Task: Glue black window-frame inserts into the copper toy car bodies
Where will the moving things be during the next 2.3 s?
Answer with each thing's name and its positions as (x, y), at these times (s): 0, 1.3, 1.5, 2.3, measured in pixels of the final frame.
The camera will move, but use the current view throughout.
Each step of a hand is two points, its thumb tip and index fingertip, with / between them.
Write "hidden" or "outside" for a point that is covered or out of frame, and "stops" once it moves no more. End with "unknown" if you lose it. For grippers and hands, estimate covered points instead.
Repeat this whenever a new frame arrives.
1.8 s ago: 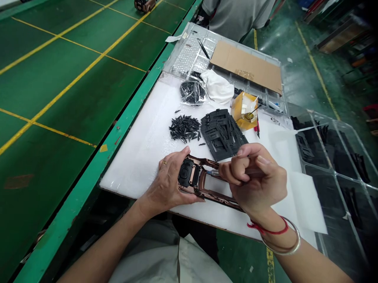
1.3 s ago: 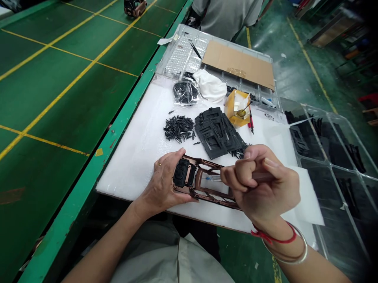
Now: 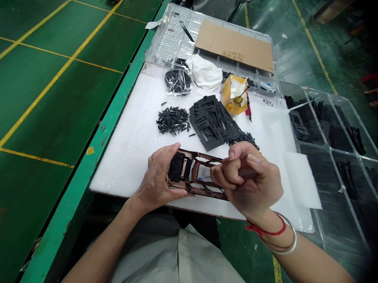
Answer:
copper toy car body: (200, 175) (214, 180) (215, 181) (217, 179)
glue syringe with blue tip: (235, 177) (298, 194) (296, 194) (327, 202)
left hand: (191, 187)/(178, 146) (192, 188)/(189, 150) (192, 188)/(189, 151) (196, 191)/(189, 146)
right hand: (248, 152)/(236, 161) (309, 177)/(296, 175) (306, 175)/(294, 174) (341, 181)/(328, 181)

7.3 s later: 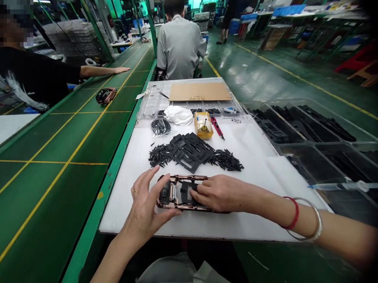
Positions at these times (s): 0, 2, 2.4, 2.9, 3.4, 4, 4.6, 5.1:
copper toy car body: (190, 193) (195, 196) (196, 196) (194, 198) (194, 198) (197, 197) (196, 202) (196, 198)
black window-frame insert: (194, 193) (202, 196) stops
left hand: (176, 205)/(170, 177) (188, 207)/(186, 200) (186, 203)/(187, 200) (185, 206)/(191, 200) (183, 209)/(187, 205) (185, 217)/(187, 199) (180, 210)/(181, 205) (185, 203)/(185, 201)
right hand: (199, 196)/(195, 194) (225, 223)/(230, 209) (229, 229)/(224, 206) (225, 234)/(223, 206) unknown

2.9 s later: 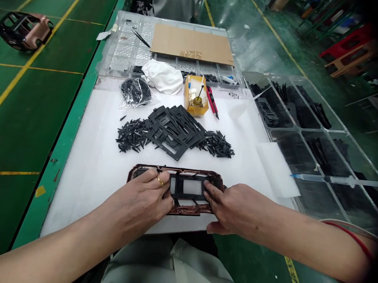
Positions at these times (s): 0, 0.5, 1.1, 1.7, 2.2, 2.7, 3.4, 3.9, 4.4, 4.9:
copper toy car body: (176, 189) (176, 190) (180, 189) (178, 193) (178, 191) (176, 192) (184, 193) (180, 189) (175, 198) (175, 203)
black window-frame insert: (187, 187) (187, 186) (187, 187) (186, 187) (187, 187) (186, 187) (189, 194) (187, 191) (181, 199) (179, 204)
left hand: (163, 203)/(172, 195) (162, 205)/(166, 199) (163, 219)/(167, 195) (157, 208)/(158, 200) (163, 201)/(164, 196) (154, 211)/(158, 206) (161, 222)/(177, 197) (148, 205)/(135, 158) (141, 206)/(113, 165) (144, 210)/(111, 167)

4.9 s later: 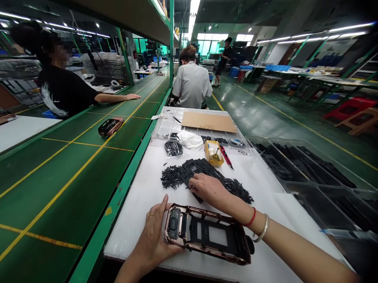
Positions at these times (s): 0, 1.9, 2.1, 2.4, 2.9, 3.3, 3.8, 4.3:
copper toy car body: (209, 234) (197, 215) (192, 219) (188, 216) (204, 236) (201, 236) (197, 230) (194, 228)
glue syringe with blue tip: (346, 235) hidden hidden hidden (271, 178) (227, 196) (225, 210) (212, 208)
black window-frame insert: (213, 235) hidden hidden hidden hidden (204, 238) (198, 231) (196, 230)
left hand: (181, 243)/(166, 195) (197, 245)/(182, 197) (186, 248)/(179, 198) (177, 237)/(176, 196) (178, 235)/(173, 194) stops

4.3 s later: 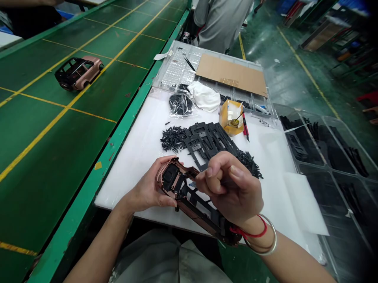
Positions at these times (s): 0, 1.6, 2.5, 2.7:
copper toy car body: (197, 200) (190, 209) (177, 206) (177, 205)
glue syringe with blue tip: (220, 181) (299, 239) (217, 244) (214, 243)
black window-frame insert: (200, 203) (199, 217) (185, 215) (184, 214)
left hand: (177, 206)/(174, 157) (164, 231)/(168, 170) (159, 240)/(163, 178) (159, 239)/(163, 178)
right hand: (230, 165)/(216, 177) outside/(367, 243) (240, 221)/(224, 236) (237, 221)/(220, 236)

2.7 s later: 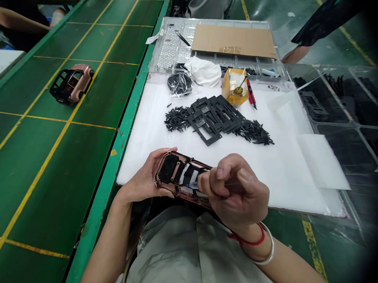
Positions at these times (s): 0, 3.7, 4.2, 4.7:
copper toy car body: (189, 179) (192, 146) stops
glue syringe with blue tip: (220, 186) hidden hidden (363, 143)
black window-frame insert: (194, 178) hidden hidden (216, 167)
copper toy car body with black roof: (72, 84) (57, 94) (110, 87) (158, 80)
left hand: (175, 200)/(171, 150) (72, 107)/(32, 94) unknown

